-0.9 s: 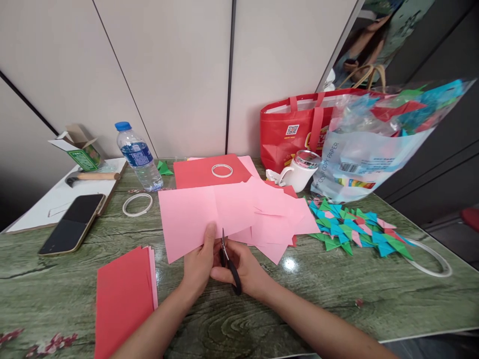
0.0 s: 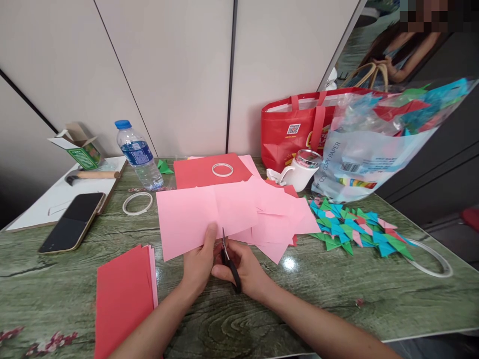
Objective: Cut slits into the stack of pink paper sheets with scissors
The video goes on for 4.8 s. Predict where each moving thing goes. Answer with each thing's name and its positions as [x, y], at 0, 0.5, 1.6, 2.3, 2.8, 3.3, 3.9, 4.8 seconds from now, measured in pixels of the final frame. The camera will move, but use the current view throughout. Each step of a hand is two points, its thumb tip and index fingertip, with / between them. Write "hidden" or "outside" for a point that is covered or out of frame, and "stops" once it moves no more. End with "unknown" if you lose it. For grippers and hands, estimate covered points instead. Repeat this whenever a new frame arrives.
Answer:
long pink paper sheet: [208, 216] [209, 216] [213, 219] [213, 220] [213, 220] [220, 221] [220, 221] [218, 218]
left hand: [213, 225]/[213, 230] [214, 226]/[215, 231] [218, 229]/[216, 229] [218, 230]/[218, 232] [220, 230]/[223, 238] [221, 231]/[218, 228] [222, 234]/[222, 236] [220, 231]/[221, 236]
right hand: [213, 278]/[215, 260] [214, 278]/[216, 261] [214, 275]/[218, 258] [215, 272]/[220, 259] [214, 268]/[220, 260] [216, 266]/[223, 258] [215, 263]/[223, 257] [215, 262]/[221, 256]

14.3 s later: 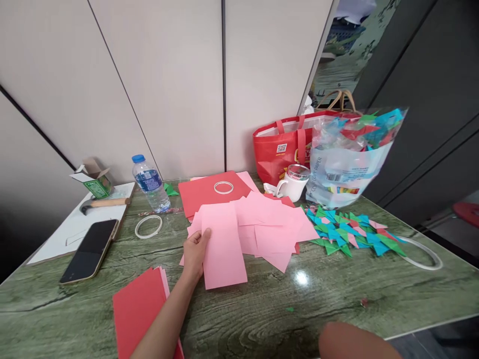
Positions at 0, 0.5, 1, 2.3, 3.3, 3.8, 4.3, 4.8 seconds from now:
black-handled scissors: hidden hidden [267, 222] [230, 261] [236, 261] stops
long pink paper sheet: [222, 244] [224, 244] [221, 256] hidden [213, 226] stops

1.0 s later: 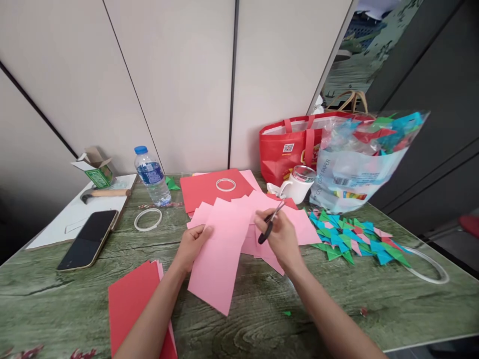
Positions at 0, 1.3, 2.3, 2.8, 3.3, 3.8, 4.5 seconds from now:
black-handled scissors: [269, 223] [229, 260] [235, 261] stops
long pink paper sheet: [220, 254] hidden [214, 224] stops
right hand: [258, 223]/[264, 218] [214, 276]/[216, 262] [224, 273]/[220, 255] [222, 277]/[222, 256] [221, 278]/[222, 258] [221, 283]/[223, 260] [221, 275]/[221, 260]

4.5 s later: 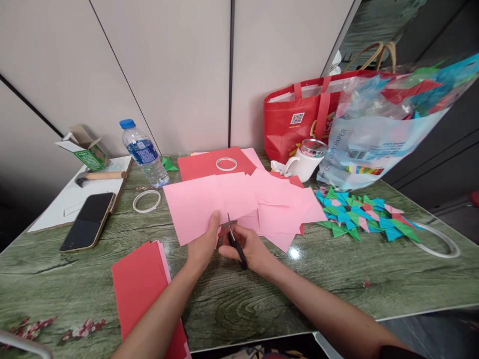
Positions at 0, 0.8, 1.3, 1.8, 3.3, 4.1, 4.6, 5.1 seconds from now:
long pink paper sheet: [211, 203] [215, 203] [215, 203] hidden [222, 205] [223, 207] [223, 206] [228, 208]
right hand: [219, 254]/[220, 239] [221, 256]/[221, 238] [220, 250]/[221, 240] [219, 251]/[225, 235] [220, 248]/[225, 238] stops

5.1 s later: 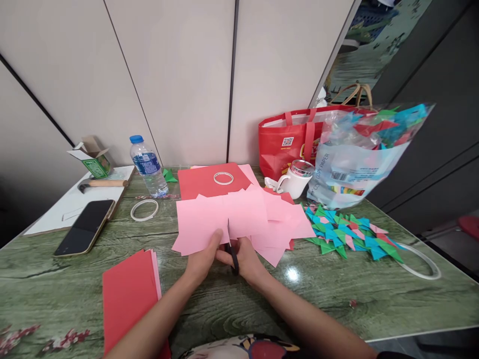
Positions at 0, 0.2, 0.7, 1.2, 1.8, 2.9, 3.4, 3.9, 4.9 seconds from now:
black-handled scissors: [231, 249] [231, 249] [232, 252] [232, 252] [232, 253] [231, 248] [247, 231] [269, 217] [241, 233]
long pink paper sheet: [222, 219] [221, 218] [221, 219] [220, 219] [221, 220] [222, 218] [202, 216] stops
pink paper square: hidden hidden hidden hidden hidden hidden [275, 218] [252, 199] [272, 215]
left hand: [217, 230]/[208, 222] [217, 230]/[208, 222] [218, 230]/[209, 221] [218, 230]/[208, 222] [219, 231]/[218, 234] [217, 230]/[214, 227] [218, 225]/[224, 233] [218, 235]/[195, 207] [215, 240]/[194, 211]
right hand: [213, 255]/[219, 251] [214, 255]/[221, 252] [215, 257]/[223, 252] [215, 255]/[223, 258] [214, 253]/[222, 260] [215, 251]/[221, 256] [240, 223]/[236, 230] [259, 214]/[264, 210] [234, 224]/[231, 224]

